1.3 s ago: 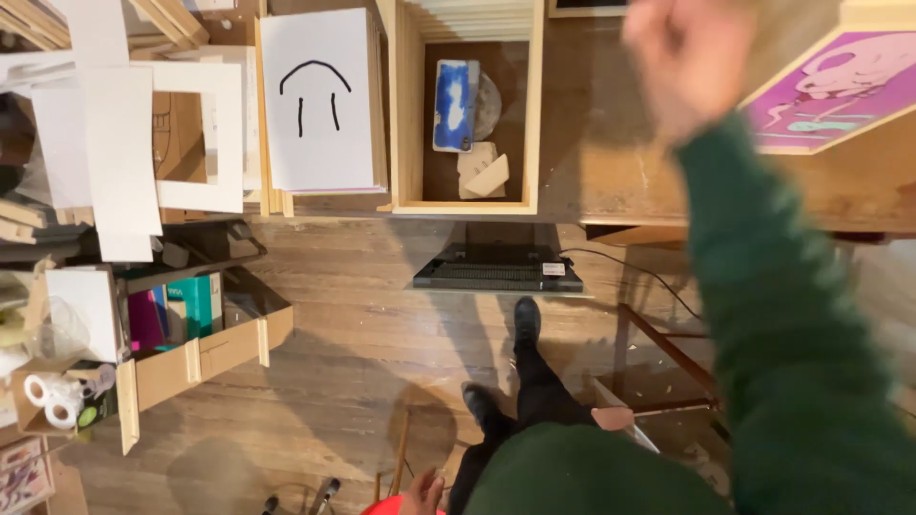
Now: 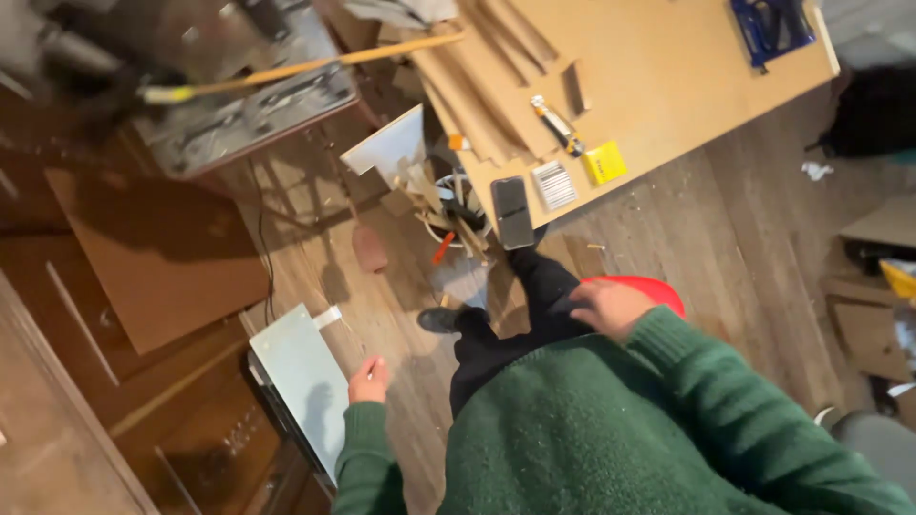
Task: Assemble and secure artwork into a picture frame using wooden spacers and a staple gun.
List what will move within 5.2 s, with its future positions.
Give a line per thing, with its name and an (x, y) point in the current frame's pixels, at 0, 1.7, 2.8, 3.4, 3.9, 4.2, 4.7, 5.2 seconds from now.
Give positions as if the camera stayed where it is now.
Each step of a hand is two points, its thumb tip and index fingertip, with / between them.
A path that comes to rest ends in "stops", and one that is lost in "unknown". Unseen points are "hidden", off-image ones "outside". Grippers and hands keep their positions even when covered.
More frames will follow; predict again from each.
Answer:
wooden picture frame with white backing: hidden outside (660, 71) (658, 77) (669, 56) stops
blue staple gun: (773, 29) (773, 29) (773, 29) (773, 29) (770, 18) (768, 36) (744, 54) (645, 64)
small wooden block: (575, 87) (575, 87) (575, 87) (575, 87) (575, 87) (563, 98) (583, 81) (593, 77)
left hand: (382, 360)/(383, 357) outside (621, 113)/(592, 102) (613, 121)/(581, 115) (590, 95)/(566, 84) (568, 99)/(549, 90) (593, 81)/(576, 83) (605, 80)/(582, 76)
right hand: (577, 316)/(576, 299) outside (714, 58)/(717, 35) (712, 64)/(714, 43) (796, 12)/outside (773, 30)/(774, 23) (762, 46)/(761, 37) (668, 50)/(661, 41)

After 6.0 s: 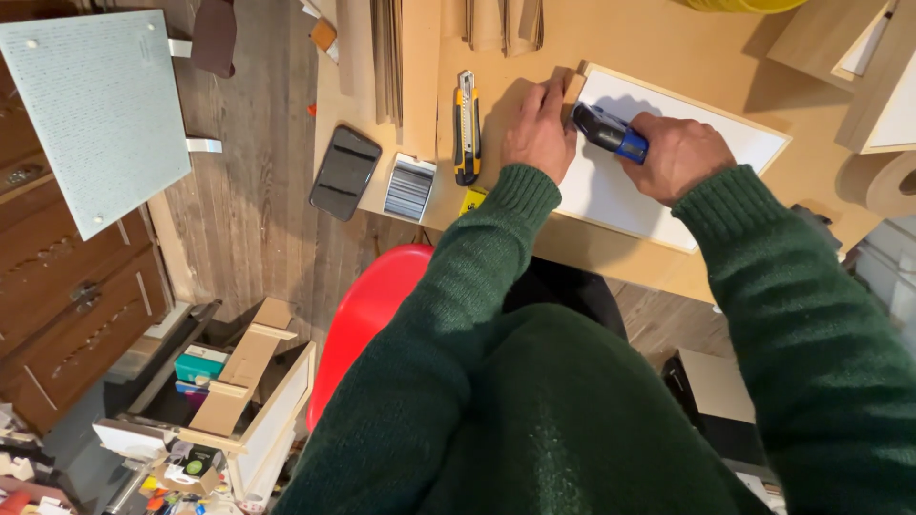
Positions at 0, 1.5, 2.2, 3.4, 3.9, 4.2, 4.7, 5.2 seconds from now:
blue staple gun: (615, 136) (585, 194) (585, 196) (580, 193) (582, 194) (653, 219) (620, 205) (656, 197)
small wooden block: (571, 99) (543, 150) (544, 153) (541, 154) (530, 144) (583, 232) (777, 207) (761, 170)
left hand: (573, 130)/(556, 82) (543, 189)/(528, 136) (545, 186)/(528, 137) (543, 188)/(527, 138) (532, 172)/(521, 139) (588, 260)/(581, 240) (597, 212)/(593, 216) (634, 207)/(639, 194)
right hand: (628, 159)/(641, 139) (586, 221)/(608, 204) (588, 221)/(608, 203) (587, 217)/(606, 199) (581, 225)/(613, 191) (633, 259)/(642, 224) (765, 206)/(776, 212) (750, 177)/(782, 168)

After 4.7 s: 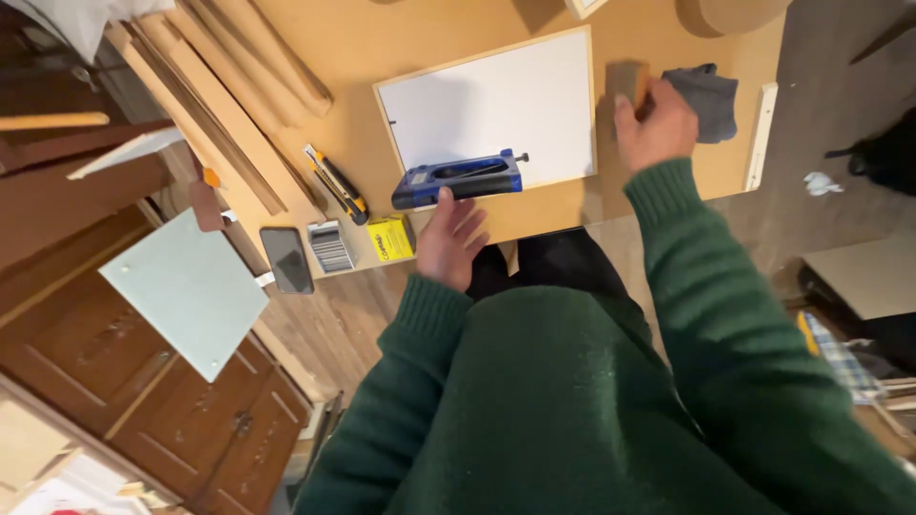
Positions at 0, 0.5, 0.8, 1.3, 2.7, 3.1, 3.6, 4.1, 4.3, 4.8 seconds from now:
blue staple gun: (458, 180) (465, 161) (553, 99) (558, 90) (554, 150) stops
small wooden block: (640, 90) (601, 67) (600, 62) (603, 66) (603, 115) (599, 125) stops
left hand: (447, 195)/(465, 197) (465, 177)/(470, 162) (526, 133)/(529, 97) (529, 121)/(534, 88) (529, 171)/(530, 154) (534, 172)/(531, 160) (539, 168)/(535, 158) (534, 170)/(532, 160) (534, 171)/(531, 160) (537, 173)/(529, 167)
right hand: (617, 99)/(638, 96) (586, 82)/(612, 55) (588, 82)/(609, 53) (592, 84)/(615, 45) (590, 132)/(610, 105) (590, 142)/(608, 111) stops

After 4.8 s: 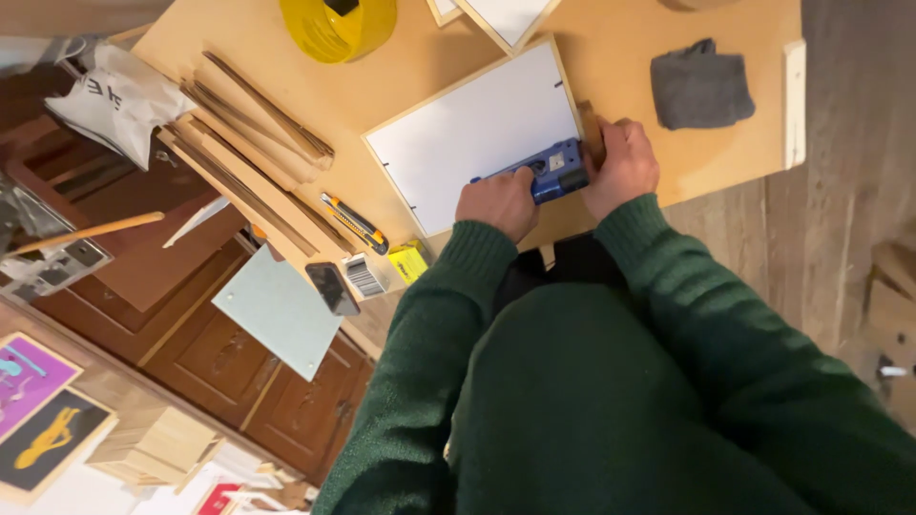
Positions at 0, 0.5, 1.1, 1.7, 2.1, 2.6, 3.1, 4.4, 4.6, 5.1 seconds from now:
blue staple gun: (542, 173) (498, 252) (446, 249) (444, 194) (421, 182) (417, 178) (416, 176) (438, 182) (489, 173) (507, 139)
small wooden block: (591, 134) (462, 141) (401, 113) (413, 111) (413, 110) (413, 112) (412, 110) (407, 111) (411, 109) (483, 70)
left hand: (528, 194)/(521, 188) (497, 284)/(486, 257) (455, 285)/(446, 260) (402, 139)/(384, 103) (397, 137)/(388, 110) (398, 137)/(387, 111) (397, 137)/(388, 109) (395, 136)/(384, 112) (401, 128)/(389, 111) (467, 89)/(471, 64)
right hand: (586, 153)/(598, 118) (487, 145)/(464, 125) (459, 165)/(474, 161) (433, 204)/(445, 196) (411, 197)/(427, 191) (406, 192)/(426, 192) (406, 191)/(425, 191) (430, 198)/(443, 191) (476, 187)/(490, 179) (496, 159)/(508, 152)

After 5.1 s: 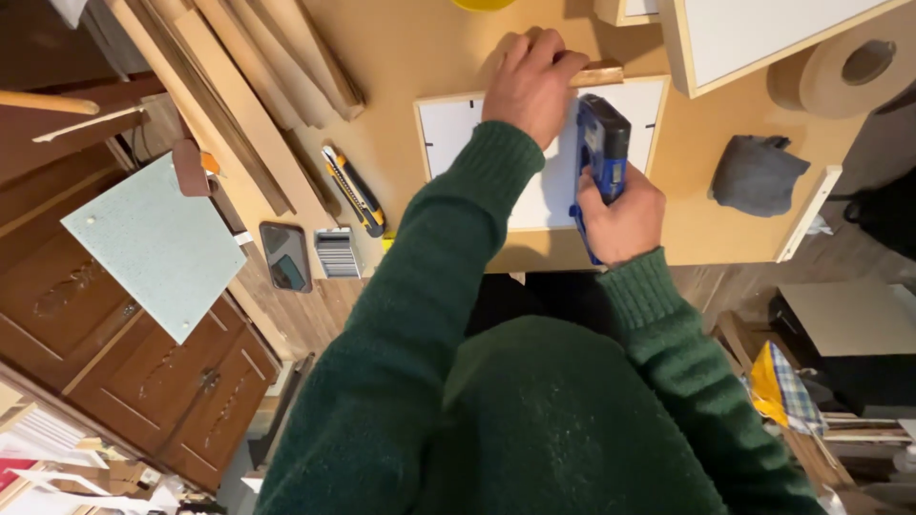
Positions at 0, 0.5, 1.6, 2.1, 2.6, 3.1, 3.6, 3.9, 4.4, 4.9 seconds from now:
blue staple gun: (601, 162) (596, 160) (622, 209) (665, 303) (683, 298) (617, 265) (501, 217) (499, 221) (499, 221) (504, 213)
small wooden block: (587, 76) (589, 79) (590, 84) (485, 170) (510, 247) (509, 236) (501, 248) (501, 246) (501, 251) (500, 254)
left hand: (560, 89)/(580, 65) (571, 96)/(584, 64) (582, 98)/(585, 61) (494, 198)/(477, 178) (511, 235)/(492, 235) (522, 236)/(497, 231) (492, 254)/(466, 234) (491, 252)/(472, 235) (482, 252)/(470, 242) (474, 253)/(468, 243)
right hand: (584, 179)/(592, 174) (582, 169)/(591, 179) (604, 227)/(615, 216) (652, 313)/(658, 302) (672, 310)/(677, 293) (635, 294)/(630, 267) (511, 207)/(503, 194) (509, 206)/(499, 199) (520, 209)/(497, 201) (526, 208)/(507, 192)

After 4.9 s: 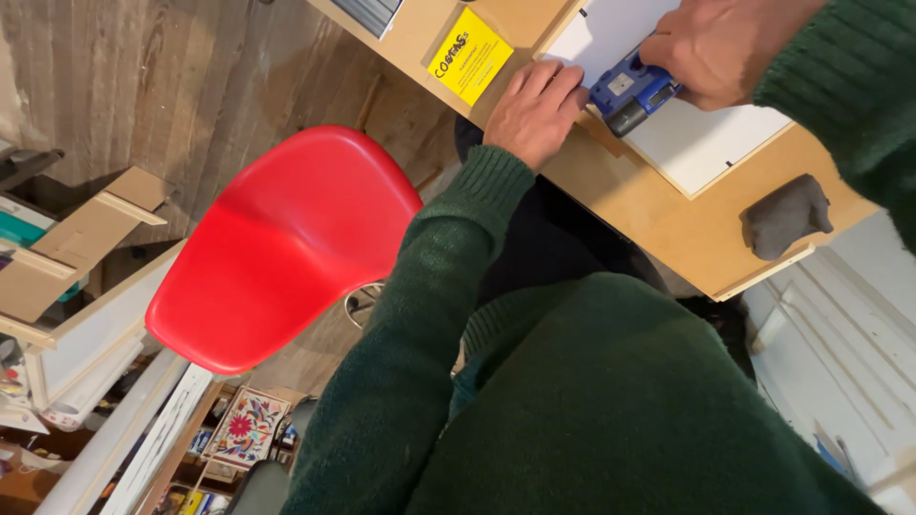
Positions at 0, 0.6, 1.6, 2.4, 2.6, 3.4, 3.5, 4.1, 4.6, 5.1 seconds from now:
wooden picture frame with white backing: (677, 47) (677, 47) (677, 47) (677, 47) (677, 47) (677, 47) (677, 47) (677, 47) (677, 47) (677, 66)
blue staple gun: (641, 86) (643, 85) (740, 134) (735, 128) (742, 126) (797, 193) (776, 234) (843, 176) (874, 171) (874, 171)
small wooden block: (598, 130) (603, 127) (667, 174) (669, 171) (671, 169) (676, 177) (671, 177) outside outside outside
left hand: (574, 109)/(579, 90) (580, 107)/(585, 88) (648, 160)/(653, 150) (651, 160)/(653, 151) (652, 160)/(654, 151) (661, 166)/(674, 151) (658, 167)/(667, 154) outside outside outside
right hand: (676, 96)/(673, 62) (665, 94)/(683, 64) (758, 157)/(772, 133) (766, 166)/(761, 129) (768, 165)/(770, 129) (769, 232)/(798, 217) (766, 241)/(782, 238) (860, 154)/(838, 161) (877, 178)/(911, 174) (784, 126)/(798, 129)

